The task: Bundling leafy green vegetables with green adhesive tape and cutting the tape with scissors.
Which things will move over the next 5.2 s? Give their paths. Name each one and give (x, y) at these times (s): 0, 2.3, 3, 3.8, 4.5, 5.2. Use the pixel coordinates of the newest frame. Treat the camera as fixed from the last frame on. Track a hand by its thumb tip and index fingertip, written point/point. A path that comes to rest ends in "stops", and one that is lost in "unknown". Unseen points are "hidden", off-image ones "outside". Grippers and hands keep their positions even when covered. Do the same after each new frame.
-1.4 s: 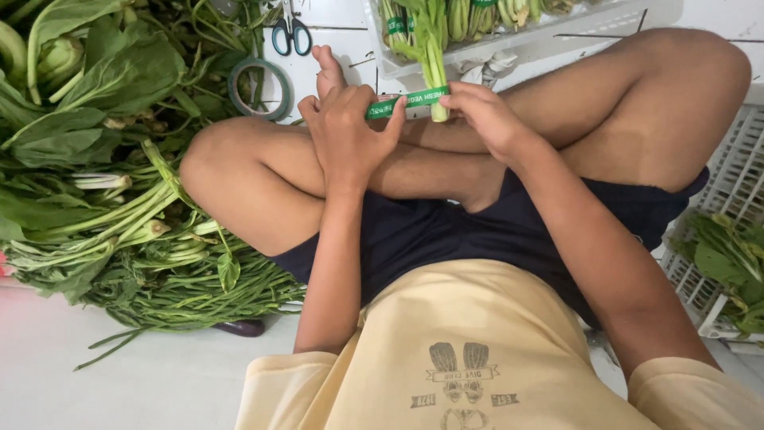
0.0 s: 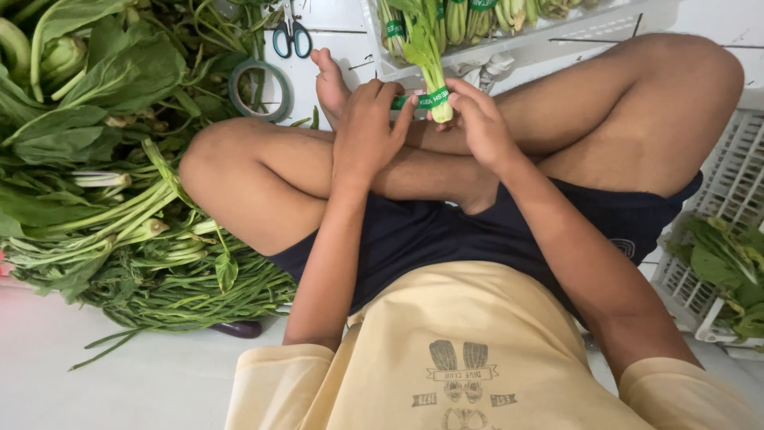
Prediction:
taped bunch of leafy greens: (425, 42) hidden (412, 25) stops
roll of green printed tape: (394, 104) (355, 91) (404, 91) (403, 92) stops
scissors with black and teal handles: (290, 29) (318, 8) (434, 165) (426, 161) (422, 162) (422, 155)
left hand: (411, 101)/(400, 94) (281, 5)/(295, 15) (394, 107)/(393, 75) (386, 106)/(394, 89) (387, 108)/(397, 92) (392, 111)/(399, 95)
right hand: (455, 98)/(433, 81) (321, 29)/outside (433, 182)/(437, 162) (426, 171)/(430, 159) (426, 173)/(431, 154) (435, 170)/(433, 146)

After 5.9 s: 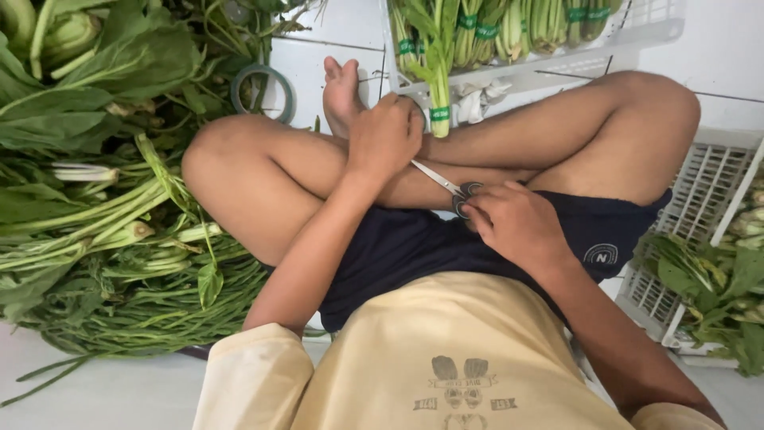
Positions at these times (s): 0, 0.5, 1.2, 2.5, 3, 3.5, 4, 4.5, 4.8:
taped bunch of leafy greens: (437, 50) (446, 46) (441, 26) (427, 18) (430, 21) (443, 32) outside outside outside
scissors with black and teal handles: (457, 192) (458, 174) stops
white wiping cloth: (480, 99) (480, 99) (471, 110) (434, 116) (435, 126) (461, 104) (458, 79) (482, 11) (443, 83)
left hand: (413, 116)/(411, 117) (443, 123)/(435, 127) (439, 100)/(444, 104) (415, 65)/(416, 54) (410, 74)/(420, 59) (450, 85)/(436, 116) (463, 12)/(452, 39) (438, 33)/(462, 28) (428, 15)/(474, 11)
right hand: (469, 210)/(470, 205) (483, 124)/(497, 101) (493, 103)/(489, 89) (433, 123)/(436, 108) (444, 124)/(433, 120) (477, 48)/(459, 67) (446, 87)/(448, 58) (457, 43)/(480, 16) (448, 101)/(448, 61)

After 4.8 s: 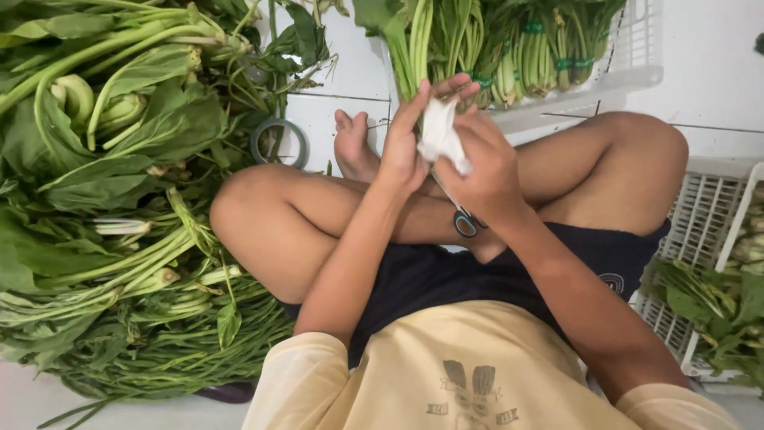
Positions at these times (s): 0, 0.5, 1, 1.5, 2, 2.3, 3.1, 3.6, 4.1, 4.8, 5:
taped bunch of leafy greens: (413, 62) (418, 70) (416, 72) (423, 80) (439, 92) (438, 89) (522, 19) (456, 5) (465, 24) (469, 36) (469, 37)
white wiping cloth: (442, 134) (443, 41) (440, 163) (459, 181) (454, 147) stops
left hand: (424, 85)/(464, 79) (403, 72)/(438, 109) (400, 73)/(429, 102) (422, 93)/(440, 103) (409, 78)/(447, 85) (434, 82)/(435, 82) (614, 32)/(579, 23) (469, 10)/outside outside outside outside
right hand: (446, 155)/(444, 123) (435, 64)/(437, 40) (433, 192)/(427, 166) (449, 181)/(450, 155) (476, 176)/(451, 165) (474, 164)/(447, 169) (535, 114)/(544, 70) (473, 79)/(487, 81) (469, 85)/(497, 76) (480, 68)/(493, 62) (481, 74)/(491, 66)

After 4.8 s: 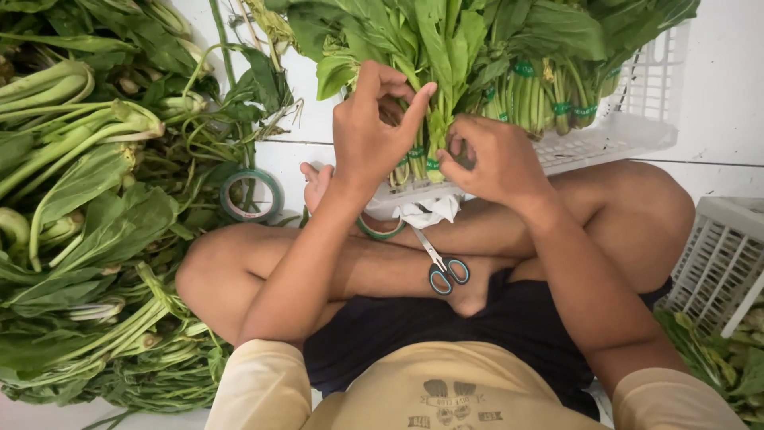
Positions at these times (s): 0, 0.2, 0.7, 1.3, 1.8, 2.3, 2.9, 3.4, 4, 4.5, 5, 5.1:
untaped bunch of leafy greens: (83, 357) (83, 357) (83, 357) (83, 357) (83, 357) (83, 357) (83, 357) (83, 357) (83, 357) (83, 357) (83, 357) (124, 335)
left hand: (427, 90)/(399, 85) (421, 88)/(402, 78) (418, 92)/(414, 73) (417, 95)/(410, 76) (415, 95)/(409, 74) (413, 98)/(410, 88) (295, 194)/(290, 192) (236, 264)/(228, 264) (138, 254)/(138, 252) (120, 386)/(128, 376) (129, 402)/(102, 422) (130, 395)/(95, 424)
right hand: (445, 155)/(459, 151) (448, 160)/(458, 153) (438, 175)/(455, 149) (435, 171)/(457, 143) (430, 174)/(449, 151) (421, 172)/(449, 152) (402, 205)/(417, 221) (309, 301)/(299, 262) (325, 283)/(318, 243) (142, 348)/(111, 334) (145, 400)/(111, 406) (143, 389)/(114, 397)

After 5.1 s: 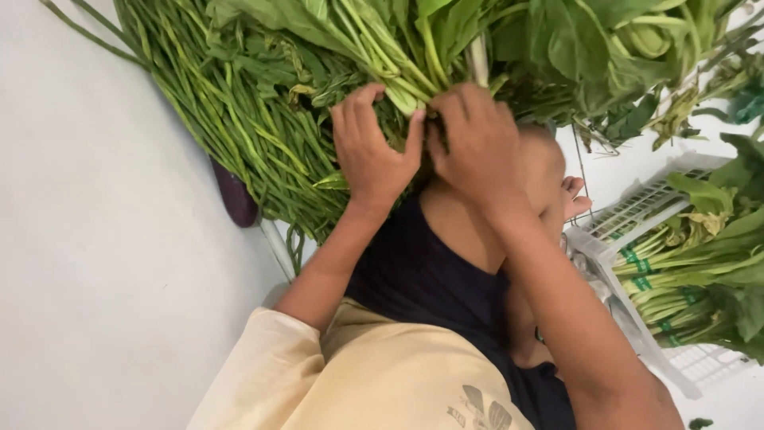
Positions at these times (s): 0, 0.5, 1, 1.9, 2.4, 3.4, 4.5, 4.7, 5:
white wiping cloth: (605, 281) (605, 281) (605, 281) (605, 281) hidden hidden (633, 297) (602, 301) (661, 297)
untaped bunch of leafy greens: (346, 42) (351, 52) (373, 52) (528, 105) (721, 237) (625, 231) (652, 243) stops
left hand: (420, 111)/(381, 86) (398, 127)/(369, 91) (440, 144)/(397, 119) (453, 151)/(482, 86) outside (653, 269)/(628, 271) (697, 270)/(646, 257) (709, 272)/(647, 254) (685, 261)/(648, 256)
right hand: (432, 122)/(437, 101) (444, 111)/(437, 97) (416, 115)/(402, 107) (550, 220)/(526, 186) (623, 314)/(636, 292) (630, 294)/(660, 293) (623, 300)/(643, 292) (598, 306)/(599, 306) (645, 293)/(694, 283)

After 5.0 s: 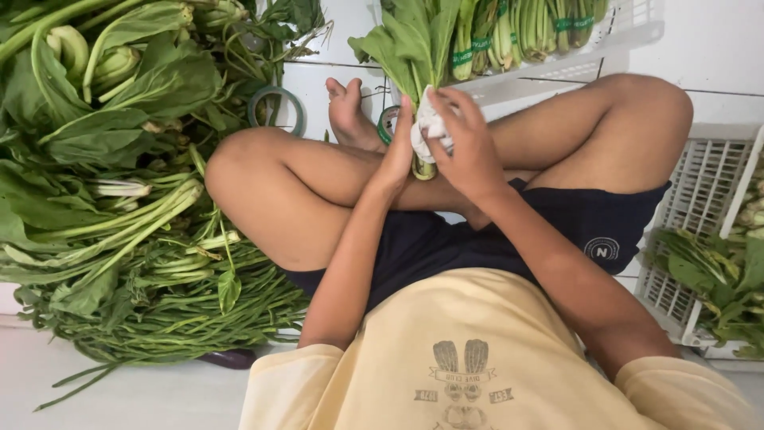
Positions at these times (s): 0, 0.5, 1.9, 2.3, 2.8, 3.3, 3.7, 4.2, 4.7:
white wiping cloth: (430, 125) (450, 156) (438, 183) (430, 119) (438, 175) (433, 130) (442, 165) (435, 182) (433, 159)
left hand: (404, 87)/(420, 93) (407, 95)/(395, 87) (400, 91)/(435, 114) (395, 85)/(376, 92) (395, 92)/(432, 104) (409, 90)/(418, 97) (408, 94)/(415, 88) (409, 94)/(418, 104) (421, 98)/(429, 107)
right hand: (429, 131)/(427, 90) (452, 155)/(452, 139) (427, 184)/(427, 174) (427, 138)/(417, 111) (434, 196)/(434, 185) (418, 136)/(415, 125) (442, 171)/(438, 161) (430, 192)/(429, 187) (423, 162)/(431, 151)

